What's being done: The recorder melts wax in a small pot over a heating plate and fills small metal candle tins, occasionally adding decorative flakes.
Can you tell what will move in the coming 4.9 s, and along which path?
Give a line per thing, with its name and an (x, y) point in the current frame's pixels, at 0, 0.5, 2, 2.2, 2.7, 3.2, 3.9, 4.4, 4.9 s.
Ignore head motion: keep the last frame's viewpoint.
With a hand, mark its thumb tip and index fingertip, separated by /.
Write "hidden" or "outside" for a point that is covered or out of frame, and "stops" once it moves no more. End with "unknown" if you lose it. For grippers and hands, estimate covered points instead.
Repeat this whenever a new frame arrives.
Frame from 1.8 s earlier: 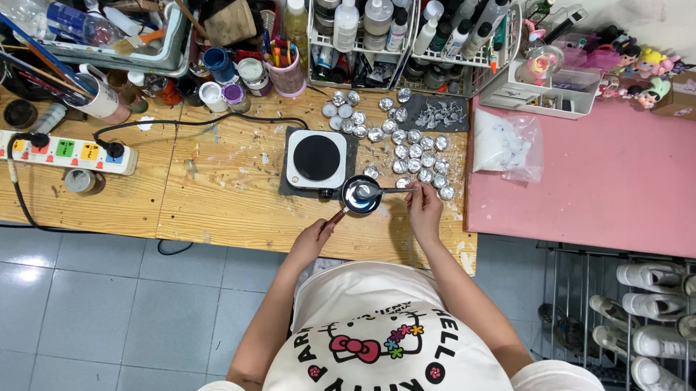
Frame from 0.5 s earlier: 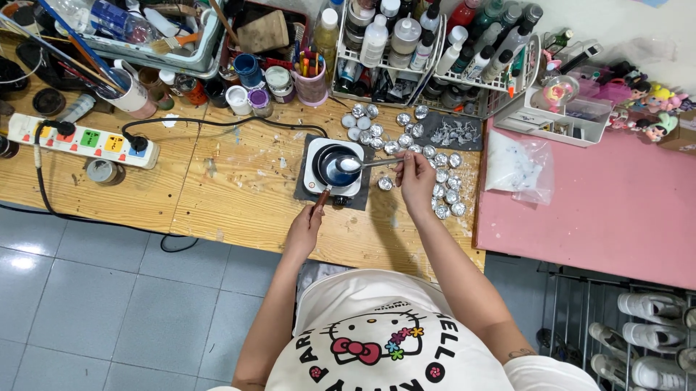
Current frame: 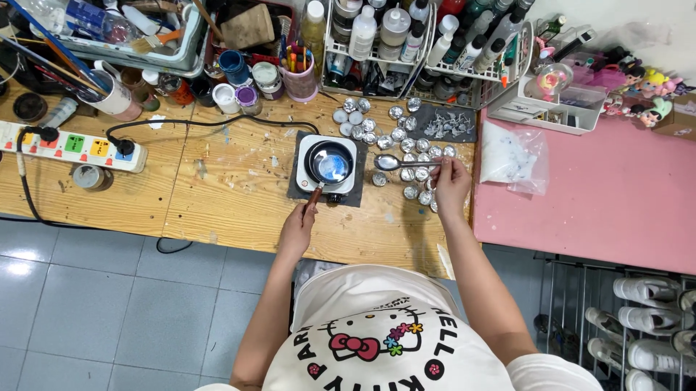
metal spoon: (407, 163) (406, 176) (381, 158) (350, 163) (348, 166) (384, 159) (404, 172) (408, 168) (402, 171)
right hand: (446, 158)/(434, 161) (434, 172)/(427, 174) (414, 168)/(408, 163) (368, 170)/(366, 166) (378, 155)/(371, 158) (424, 153)/(414, 156) (428, 171)/(423, 171) (444, 164)/(434, 166) (426, 172)/(421, 171)

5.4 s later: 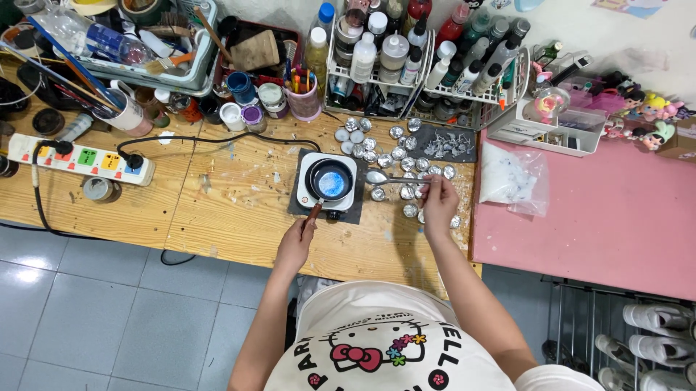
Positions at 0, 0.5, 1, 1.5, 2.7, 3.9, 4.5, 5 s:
metal spoon: (396, 179) (344, 189) (345, 200) stops
small candle wick: hidden hidden hidden hidden (435, 143) (379, 191) stops
right hand: (436, 177)/(423, 179) (360, 209)/(352, 196) (363, 225)/(354, 206) (412, 196)/(416, 186) (435, 140)/(436, 139) (380, 191)/(382, 189) (381, 196)/(383, 194) (416, 183)/(419, 180)

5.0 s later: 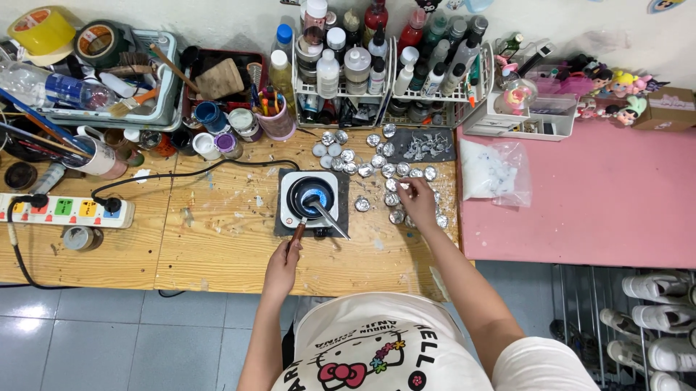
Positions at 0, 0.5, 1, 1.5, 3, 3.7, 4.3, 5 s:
small metal candle tin: (396, 216) (392, 218) (363, 221) stops
small metal candle tin: (391, 199) (391, 199) (391, 199) (391, 199) (379, 185) (390, 173) (381, 184) (361, 188)
right hand: (397, 187)/(400, 183) (390, 227)/(401, 213) (359, 231)/(373, 220) (383, 223)/(386, 203) (375, 188)/(379, 186) (381, 167)/(382, 162) (384, 194)/(386, 190) (376, 179)/(371, 169)

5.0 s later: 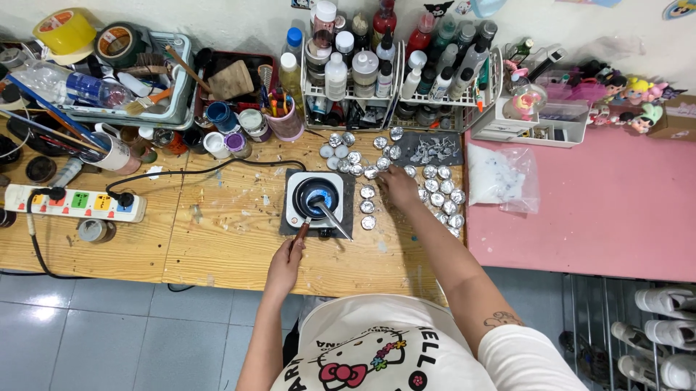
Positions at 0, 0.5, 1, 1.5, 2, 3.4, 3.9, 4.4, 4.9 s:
metal spoon: (333, 218) (333, 218) (333, 218) (333, 218) (333, 218) (333, 218) (333, 218) (333, 218) (329, 204)
small metal candle tin: (371, 172) (383, 184) stops
small metal candle tin: (394, 172) (394, 172) (394, 172) (400, 193) (383, 206) (381, 206) (381, 206) (381, 206) hidden
small metal candle tin: hidden hidden hidden hidden (422, 195) (419, 197) (393, 203) stops
right hand: (381, 184)/(377, 173) (385, 193)/(390, 190) (398, 187)/(397, 181) (401, 202)/(407, 199) (386, 213)/(388, 208) (416, 207)/(421, 204) (399, 217)/(403, 211) (344, 251)/(341, 221) (338, 210)/(336, 202)

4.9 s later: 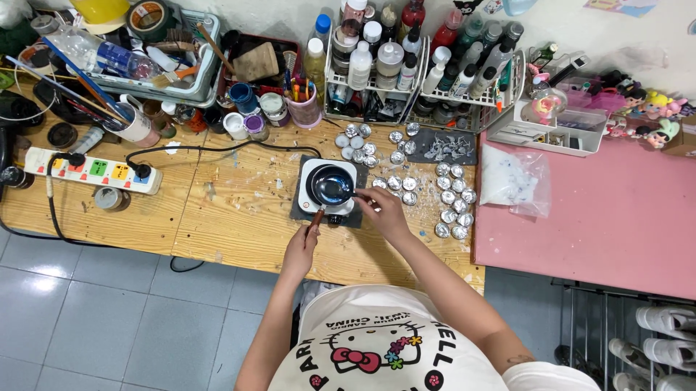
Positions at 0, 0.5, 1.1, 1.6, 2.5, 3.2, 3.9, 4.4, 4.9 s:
metal spoon: (348, 193) (339, 188) (341, 195) (343, 189) (341, 193) (337, 188) (335, 186) (341, 188) (344, 179)
right hand: (358, 199)/(356, 191) (349, 195)/(342, 186) (353, 208)/(345, 198) (357, 196)/(348, 187) (353, 202)/(345, 192) (347, 198)/(341, 190) (344, 193)/(338, 186) (350, 192)/(346, 186) (361, 190)/(355, 181)

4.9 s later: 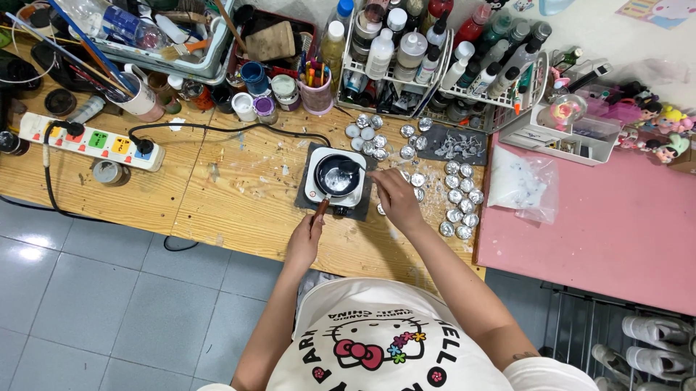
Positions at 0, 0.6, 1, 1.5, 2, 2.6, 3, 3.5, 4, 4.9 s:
small black pot with wooden handle: (337, 175) (337, 175) (336, 174) (337, 174) (337, 174) (341, 173) (354, 175) (358, 174) (354, 174) (367, 178)
metal spoon: (357, 169) (354, 176) (351, 167) (354, 172) (355, 172) (364, 174) (383, 178) (424, 181) (429, 191) (404, 174)
left hand: (319, 218)/(320, 224) (320, 217)/(320, 224) (319, 217)/(320, 222) (319, 216)/(320, 221) (319, 216)/(320, 222) (324, 216)/(325, 222) (334, 217)/(333, 222) (337, 216)/(337, 220) (333, 216)/(332, 220) (344, 218)/(341, 220)
right hand: (376, 182)/(370, 173) (372, 174)/(366, 172) (371, 179)/(364, 170) (375, 170)/(370, 167) (370, 177)/(366, 171) (394, 166)/(385, 166) (418, 170)/(409, 170) (465, 176)/(456, 177) (456, 192)/(450, 190) (440, 183)/(435, 179)

